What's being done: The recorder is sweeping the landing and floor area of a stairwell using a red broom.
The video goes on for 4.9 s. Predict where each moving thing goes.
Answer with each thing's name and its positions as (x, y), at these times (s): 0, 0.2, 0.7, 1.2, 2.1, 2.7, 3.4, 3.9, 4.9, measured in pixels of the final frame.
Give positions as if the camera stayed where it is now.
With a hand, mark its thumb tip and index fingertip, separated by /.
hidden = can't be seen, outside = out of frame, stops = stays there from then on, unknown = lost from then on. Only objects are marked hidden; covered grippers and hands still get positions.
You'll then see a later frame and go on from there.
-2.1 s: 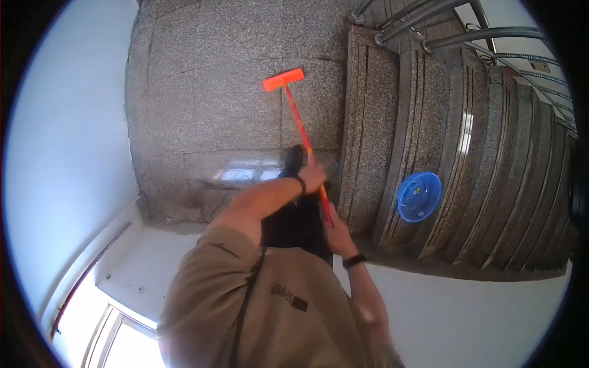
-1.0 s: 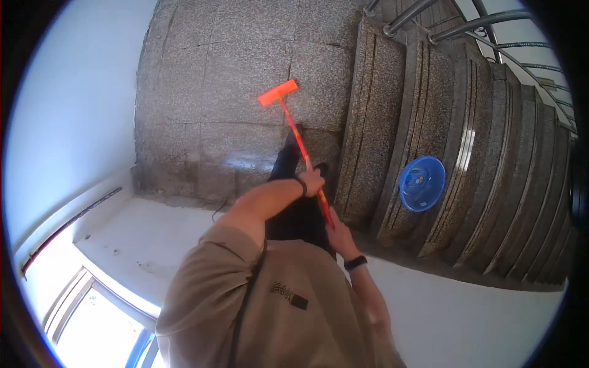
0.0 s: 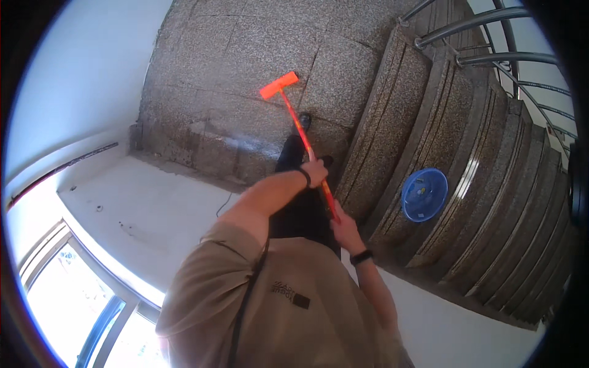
red broom: (303, 134) (293, 116) (310, 156) (272, 107) (247, 94) (277, 117) (243, 105) (250, 112) (220, 103)
left hand: (318, 182)/(319, 178) (309, 159)/(311, 156) (329, 204)/(330, 199) (298, 149)/(298, 145) (285, 131)/(284, 127) (327, 160)/(325, 153) (243, 171)/(244, 172) (254, 205)/(257, 206) (220, 197)/(223, 196)
right hand: (333, 222)/(336, 201) (326, 197)/(329, 177) (349, 242)/(350, 223) (316, 181)/(316, 160) (302, 144)/(299, 126) (349, 176)/(340, 153) (311, 123)/(297, 109) (333, 134)/(320, 118) (285, 113)/(271, 99)

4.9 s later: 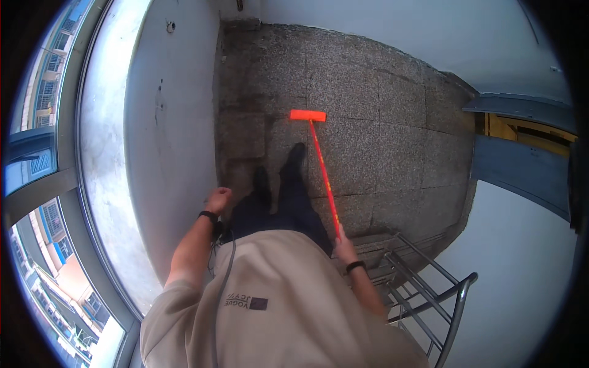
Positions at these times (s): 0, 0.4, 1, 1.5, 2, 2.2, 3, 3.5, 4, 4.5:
red broom: (324, 170) (334, 112) (321, 170) (317, 115) (318, 162) (320, 154) (330, 121) (334, 82) (332, 99) (332, 83)
left hand: (231, 190)/(231, 192) (225, 182)/(226, 184) (232, 189)/(233, 190) (217, 194)/(219, 195) (228, 198)/(227, 202) (229, 199)/(224, 204) (231, 169)/(233, 172) (235, 141)/(235, 145) (233, 118)/(235, 122) (233, 78)/(232, 82)
right hand: (337, 239)/(342, 223) (348, 164)/(352, 151) (343, 237)/(346, 223) (334, 163)/(338, 149) (340, 222)/(342, 210) (338, 213)/(340, 199) (346, 186)/(349, 172) (347, 137)/(349, 124) (344, 162)/(347, 151) (336, 141)/(340, 132)

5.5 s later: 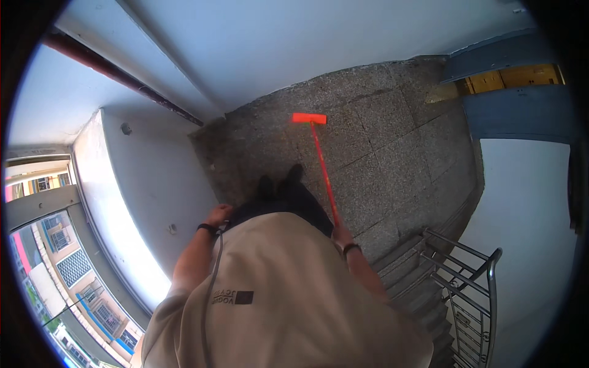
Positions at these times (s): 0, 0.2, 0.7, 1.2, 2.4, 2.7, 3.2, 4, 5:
red broom: (325, 171) (329, 144) (324, 180) (330, 167) (345, 122) (348, 115) (306, 143) (302, 122) (300, 149)
left hand: (231, 208)/(232, 208) (226, 204)/(228, 207) (231, 201)/(232, 203) (231, 194)/(231, 195) (227, 163)/(227, 165) (220, 149)/(222, 152) (211, 125)/(215, 126) (207, 127)/(207, 130) (212, 120)/(209, 126)
right hand: (335, 226)/(337, 215) (340, 193)/(343, 183) (330, 243)/(336, 232) (332, 220)/(336, 214) (341, 174)/(347, 164) (341, 154)/(347, 148) (284, 207)/(297, 192) (284, 169)/(293, 156) (271, 204)/(286, 194)

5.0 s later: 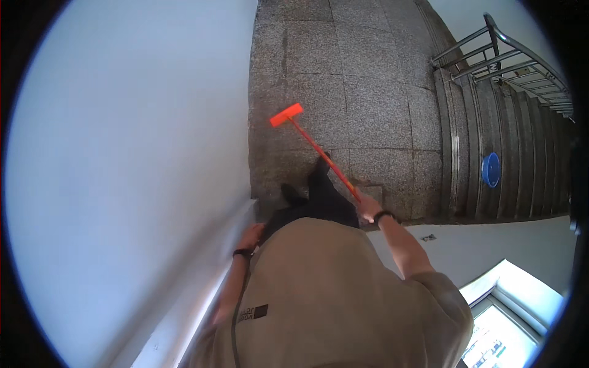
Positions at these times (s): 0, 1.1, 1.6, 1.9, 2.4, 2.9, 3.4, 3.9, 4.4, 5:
red broom: (323, 155) (337, 132) (351, 165) (354, 122) (357, 173) (360, 152) (364, 125) (362, 154) (356, 98) (344, 154)
left hand: (262, 224)/(266, 228) (262, 213)/(264, 216) (263, 209)/(265, 211) (259, 209)/(260, 208) (266, 208)/(267, 211) (269, 207)/(269, 206) (275, 183)/(276, 187) (287, 173)/(285, 178) (282, 166)/(280, 170) (280, 146)/(279, 152)
right hand: (359, 204)/(357, 187) (359, 185)/(356, 168) (370, 232)/(371, 212) (366, 166)/(365, 153) (370, 240)/(374, 222) (371, 212)/(372, 203) (375, 180)/(375, 164) (377, 224)/(380, 211) (368, 142)/(368, 128) (370, 224)/(370, 210)

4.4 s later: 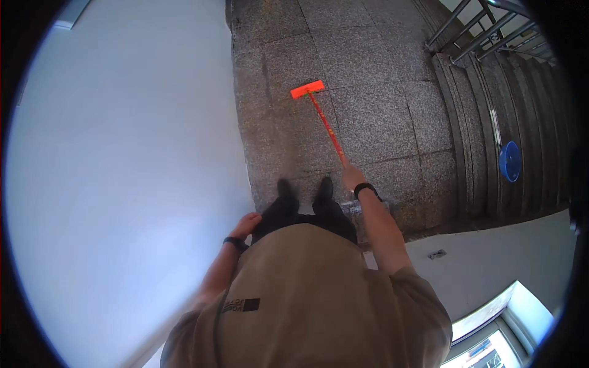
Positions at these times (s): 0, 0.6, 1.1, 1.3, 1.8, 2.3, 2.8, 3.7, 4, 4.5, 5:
red broom: (329, 129) (325, 190) (284, 134) (289, 153) (277, 149) (275, 154) (258, 138) (239, 125) (241, 117) (252, 138) (276, 145)
left hand: (260, 216)/(262, 218) (259, 196)/(260, 199) (251, 202)/(256, 197) (252, 200)/(255, 197) (246, 171)/(255, 176) (222, 186)/(223, 183) (230, 153)/(237, 154) (245, 145)/(247, 143) (248, 133)/(250, 131) (270, 166)/(274, 170) (288, 177)/(289, 167)
right hand: (346, 175)/(347, 158) (353, 260)/(353, 246) (307, 180)/(308, 173) (319, 206)/(318, 192) (307, 200)/(306, 187) (309, 199)/(304, 190) (287, 180)/(285, 168) (335, 227)/(337, 222) (322, 223)/(324, 220) (255, 184)/(263, 172) (286, 194)/(287, 181)

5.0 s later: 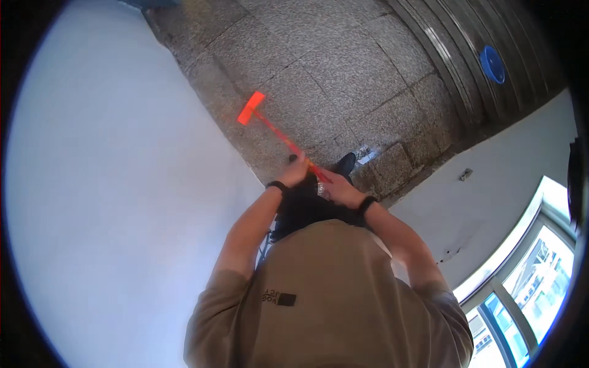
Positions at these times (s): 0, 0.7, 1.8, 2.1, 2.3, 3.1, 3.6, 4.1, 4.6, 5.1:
red broom: (283, 138) (333, 135) (376, 123) (397, 157) (405, 164) (396, 132) (372, 79) (376, 86) (382, 87) (410, 114)
left hand: (309, 165)/(303, 153) (342, 172)/(334, 162) (370, 155)/(366, 147) (392, 202)/(390, 188) (399, 211)/(398, 196) (401, 188)/(396, 174) (378, 128)/(373, 116) (390, 136)/(383, 127) (390, 135)/(385, 124) (417, 159)/(411, 145)
right hand: (322, 184)/(315, 170) (355, 186)/(353, 172) (389, 179)/(388, 168) (418, 223)/(415, 210) (425, 230)/(422, 219) (424, 205)/(421, 191) (405, 138)/(401, 127) (420, 149)/(416, 136) (418, 148)/(416, 136) (449, 172)/(446, 159)

